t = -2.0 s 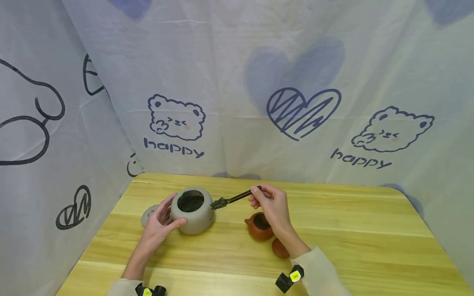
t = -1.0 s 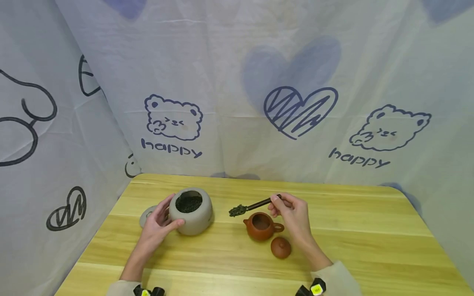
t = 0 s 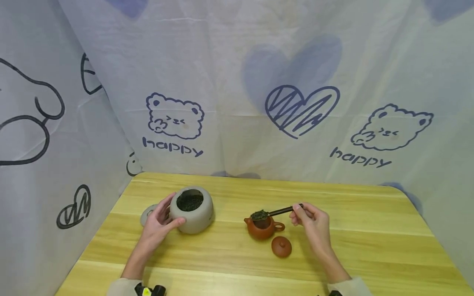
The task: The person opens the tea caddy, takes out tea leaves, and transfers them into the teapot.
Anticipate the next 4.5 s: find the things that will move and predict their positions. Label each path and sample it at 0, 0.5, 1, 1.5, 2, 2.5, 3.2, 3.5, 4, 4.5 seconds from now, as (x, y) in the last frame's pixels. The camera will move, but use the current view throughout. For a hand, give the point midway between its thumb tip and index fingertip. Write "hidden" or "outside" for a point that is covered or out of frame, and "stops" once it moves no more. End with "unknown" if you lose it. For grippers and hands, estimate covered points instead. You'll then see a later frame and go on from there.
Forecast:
dark wooden tea scoop: (278, 212) (280, 214) (279, 216) (277, 215) (277, 213) (282, 212) (282, 209) (279, 206) (266, 200) (245, 193)
right hand: (288, 203) (290, 204) (287, 206) (283, 207) (283, 207) (290, 205) (292, 201) (290, 198) (279, 192) (258, 185)

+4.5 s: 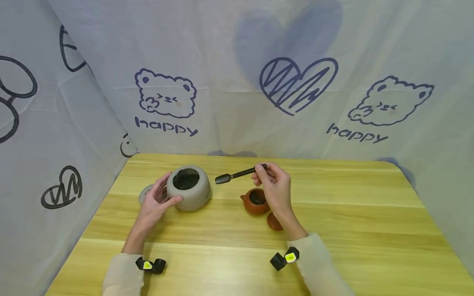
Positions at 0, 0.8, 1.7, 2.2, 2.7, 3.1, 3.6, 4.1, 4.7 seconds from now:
dark wooden tea scoop: (241, 173) (209, 168) (197, 174) (195, 176) (194, 177) (195, 177) (198, 178) (200, 177) (203, 175)
right hand: (253, 166) (219, 159) (199, 169) (197, 172) (197, 175) (198, 175) (203, 171) (208, 167) (215, 165)

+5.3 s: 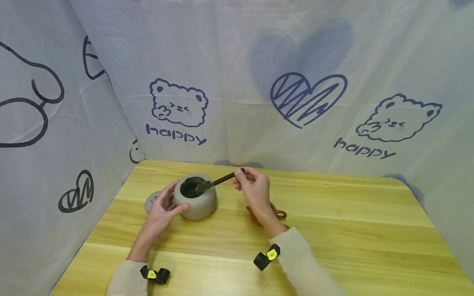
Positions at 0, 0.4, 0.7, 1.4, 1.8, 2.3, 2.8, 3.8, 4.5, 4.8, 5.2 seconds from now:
dark wooden tea scoop: (221, 180) (232, 181) (246, 185) (264, 187) (274, 191) (283, 199) (283, 203) (281, 201) (286, 202) (293, 203) (315, 208)
scoopful of green tea leaves: (204, 186) (216, 186) (227, 189) (245, 192) (255, 195) (264, 201) (264, 208) stops
right hand: (233, 171) (245, 171) (257, 175) (277, 179) (287, 184) (295, 192) (293, 195) (289, 196) (296, 195) (304, 196) (323, 205)

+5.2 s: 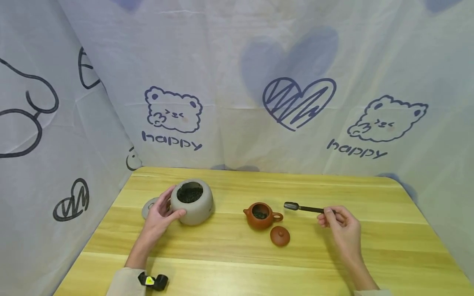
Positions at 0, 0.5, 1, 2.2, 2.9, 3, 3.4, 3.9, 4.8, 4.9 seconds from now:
dark wooden tea scoop: (310, 209) (321, 217) (316, 224) stops
left hand: (181, 195) (181, 195) (182, 195) (182, 195) (182, 195) (181, 195) (182, 196) (180, 194) (198, 192) (203, 194)
right hand: (318, 206) (326, 219) (320, 231) (312, 232) (313, 228) (313, 227) (310, 223) (299, 219) (285, 221) (284, 222)

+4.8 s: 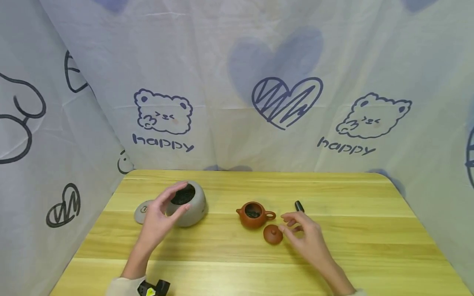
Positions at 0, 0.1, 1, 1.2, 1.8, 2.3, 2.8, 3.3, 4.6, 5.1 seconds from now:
red clay teapot lid: (273, 234) (273, 234) (273, 234) (273, 234) (271, 234) (270, 229) (269, 224) (262, 216) (251, 211) (251, 212)
left hand: (189, 193) (195, 195) (229, 204) (233, 206) (240, 208) stops
right hand: (277, 220) (276, 221) (268, 226) (268, 228) (266, 228) (266, 223) (265, 219) (260, 212) (249, 202) (248, 203)

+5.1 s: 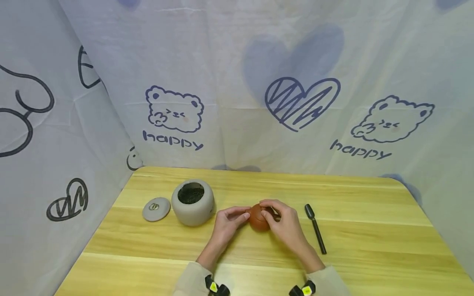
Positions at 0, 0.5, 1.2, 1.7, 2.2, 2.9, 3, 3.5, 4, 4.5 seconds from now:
left hand: (248, 208) (243, 205) (228, 193) (192, 185) (167, 182) (160, 196) (159, 197) (159, 202) stops
right hand: (258, 205) (260, 202) (257, 195) (243, 194) (227, 193) (212, 196) (210, 197) (206, 199) stops

